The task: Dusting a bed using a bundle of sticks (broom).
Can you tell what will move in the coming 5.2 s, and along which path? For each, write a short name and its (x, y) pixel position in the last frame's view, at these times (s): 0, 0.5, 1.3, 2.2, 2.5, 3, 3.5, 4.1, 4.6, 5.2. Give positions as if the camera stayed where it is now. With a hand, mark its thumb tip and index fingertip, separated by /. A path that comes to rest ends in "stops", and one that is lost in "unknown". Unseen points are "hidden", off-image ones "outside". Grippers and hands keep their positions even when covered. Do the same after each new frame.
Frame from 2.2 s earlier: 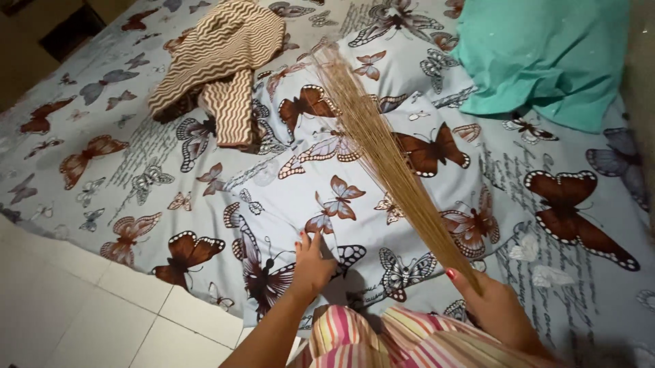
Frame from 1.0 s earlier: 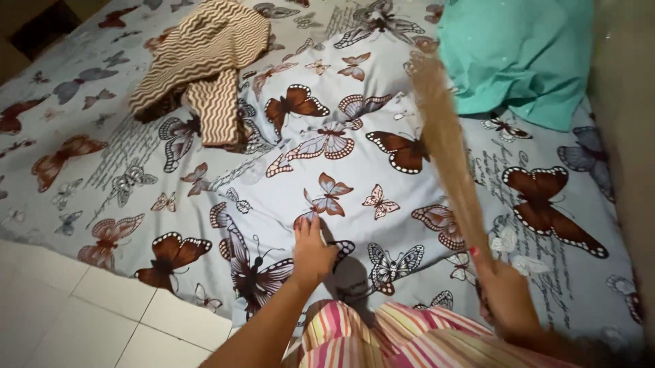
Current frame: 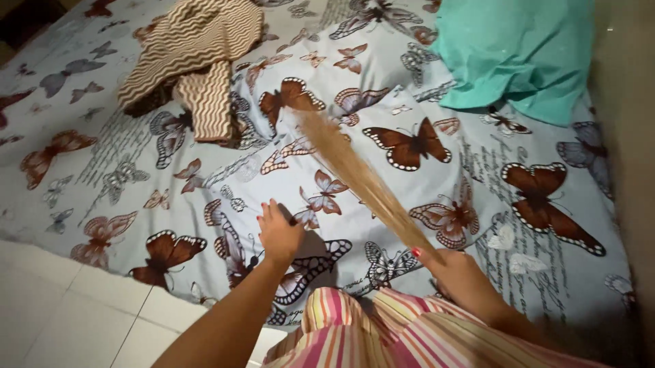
stick broom: (370, 189) (298, 217) (309, 186) (351, 181) (376, 172) (380, 184) (389, 173) (412, 170) (404, 174) (393, 173)
left hand: (300, 228)/(271, 202) (286, 254)/(260, 230) (294, 263)/(270, 230) (300, 264)/(276, 230) stops
right hand: (420, 253)/(430, 276) (375, 272)/(390, 285) (388, 261)/(405, 272) (410, 259)/(421, 276) (423, 254)/(428, 269) (425, 254)/(431, 269) (432, 252)/(435, 273) (440, 246)/(444, 273) (436, 253)/(442, 284) (432, 257)/(437, 278)

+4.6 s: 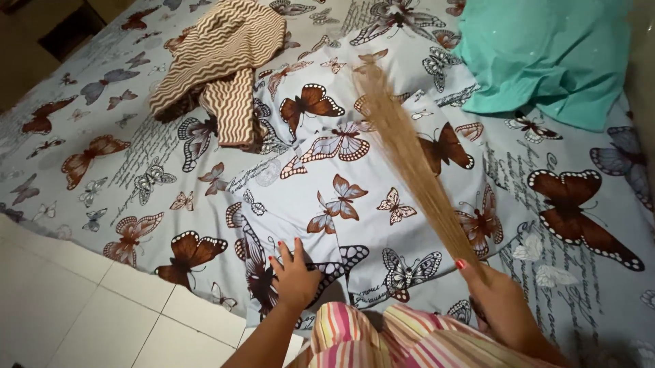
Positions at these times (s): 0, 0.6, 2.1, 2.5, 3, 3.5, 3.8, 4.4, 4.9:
stick broom: (425, 184) (413, 183) (314, 226) (402, 184) (481, 199) (436, 170) stops
butterfly-print pillow: (361, 206) (361, 206) (361, 206) (361, 206) (349, 206) (359, 209) (360, 201) (284, 90) (312, 194)
left hand: (319, 275)/(296, 240) (317, 274)/(296, 240) (291, 279)/(257, 270) (288, 277)/(258, 269) (265, 255)/(246, 254) (267, 205)/(258, 212) (272, 198)/(271, 204) (163, 152)/(169, 152) (224, 239)/(229, 240)
right hand: (459, 264)/(466, 296) (455, 269)/(460, 290) (401, 297)/(424, 304) (453, 267)/(461, 284) (497, 270)/(511, 287) (432, 150)/(451, 143) (429, 134)/(449, 139) (442, 91)/(460, 71) (419, 185)/(419, 191)

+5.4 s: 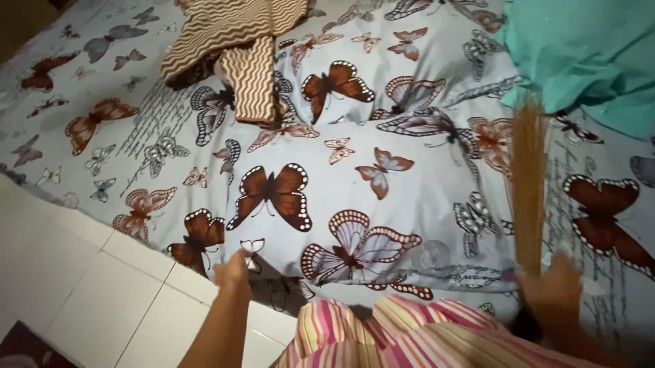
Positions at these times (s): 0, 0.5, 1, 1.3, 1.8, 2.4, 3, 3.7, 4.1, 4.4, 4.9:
stick broom: (528, 199) (558, 139) (329, 142) (366, 153) (442, 152) (484, 144) (391, 180) (303, 251) (300, 246) (349, 231) (393, 182)
left hand: (249, 248)/(230, 262) (294, 233)/(268, 227) (309, 220)/(298, 216) (322, 223)/(291, 203) (324, 225)/(295, 203) (331, 233)/(302, 205) (332, 243)/(307, 213) (273, 237)/(248, 242) (217, 255)/(233, 253) (259, 229)/(252, 236) (333, 242)/(296, 220)
right hand: (507, 276)/(548, 269) (487, 233)/(500, 236) (415, 265)/(427, 249) (436, 261)/(454, 256) (468, 272)/(479, 274) (487, 272)/(491, 277) (448, 284)/(454, 278) (412, 317)/(428, 300) (420, 320)/(436, 302) (431, 307)/(444, 297) (445, 282)/(455, 279)

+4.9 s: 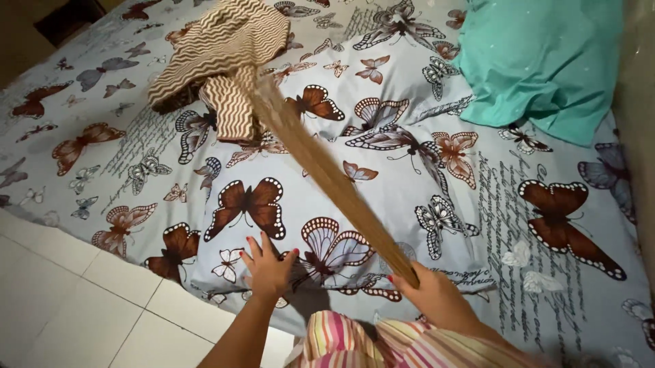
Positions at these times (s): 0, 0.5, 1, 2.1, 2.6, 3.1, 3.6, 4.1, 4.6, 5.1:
stick broom: (333, 184) (372, 187) (422, 172) (291, 199) (269, 201) (267, 244) (271, 204) (310, 206) (329, 175) (349, 189)
left hand: (298, 253)/(262, 233) (290, 255)/(263, 233) (260, 248)/(234, 225) (252, 256)/(231, 229) (263, 258)/(237, 235) (247, 261)/(234, 251) (267, 261)/(248, 239) (264, 271)/(244, 241) (266, 277)/(257, 254) (265, 273)/(247, 243)
right hand: (394, 279)/(405, 277) (411, 269)/(425, 287) (427, 285)/(438, 301) (346, 274)/(355, 274) (344, 276)/(348, 267) (342, 282)/(343, 271) (353, 272)/(357, 262) (366, 278)/(374, 274) (383, 269)/(394, 263) (400, 275)/(413, 279)

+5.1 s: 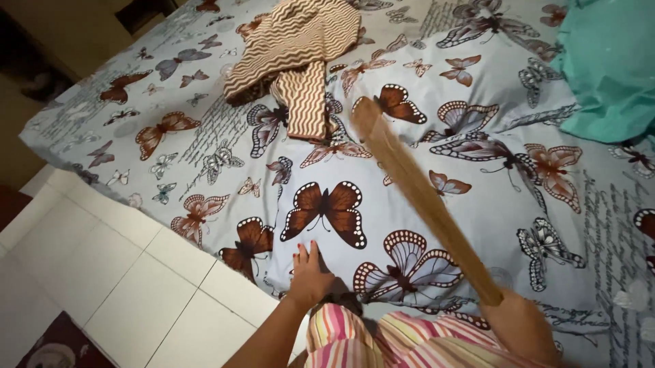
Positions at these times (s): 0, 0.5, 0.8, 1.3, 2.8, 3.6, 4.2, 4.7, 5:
stick broom: (425, 199) (454, 181) (475, 180) (431, 170) (326, 181) (423, 160) (502, 76) (328, 126) (328, 175)
butterfly-print pillow: (411, 217) (411, 217) (411, 217) (411, 217) (411, 217) (411, 217) (393, 187) (390, 202) (390, 202)
left hand: (331, 277)/(313, 244) (330, 281)/(324, 261) (330, 279)/(325, 266) (337, 260)/(320, 224) (329, 253)/(304, 225) (312, 253)/(296, 241) (272, 172)/(273, 170) (320, 229)/(294, 206) (321, 237)/(308, 222)
right hand: (482, 299)/(495, 304) (487, 295)/(498, 308) (497, 285)/(507, 301) (461, 258)/(473, 268) (401, 253)/(420, 249) (472, 233)/(489, 233) (508, 149)/(523, 139) (410, 212)/(422, 204) (424, 242)/(431, 231)

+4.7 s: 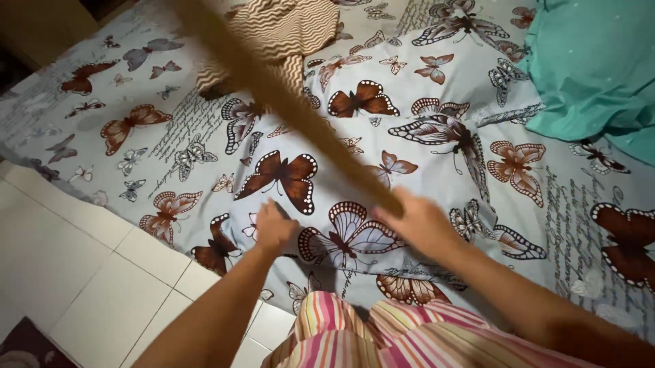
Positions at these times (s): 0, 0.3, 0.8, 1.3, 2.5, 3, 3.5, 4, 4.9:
stick broom: (302, 118) (303, 168) (361, 177) (388, 140) (379, 180) (304, 168) (311, 214) (328, 202) (380, 189)
left hand: (295, 222)/(269, 199) (296, 230)/(284, 215) (312, 239)/(306, 213) (315, 246)/(301, 213) (310, 248)/(299, 213) (293, 243)/(282, 227) (291, 241)/(272, 227) (296, 249)/(285, 227) (311, 250)/(307, 231)
right hand: (383, 206)/(395, 199) (396, 236)/(403, 225) (411, 232)/(420, 227) (422, 218)/(442, 225) (419, 252)/(428, 250) (381, 247)/(396, 244) (383, 269)/(390, 264) (393, 262)/(403, 259) (423, 262)/(436, 261)

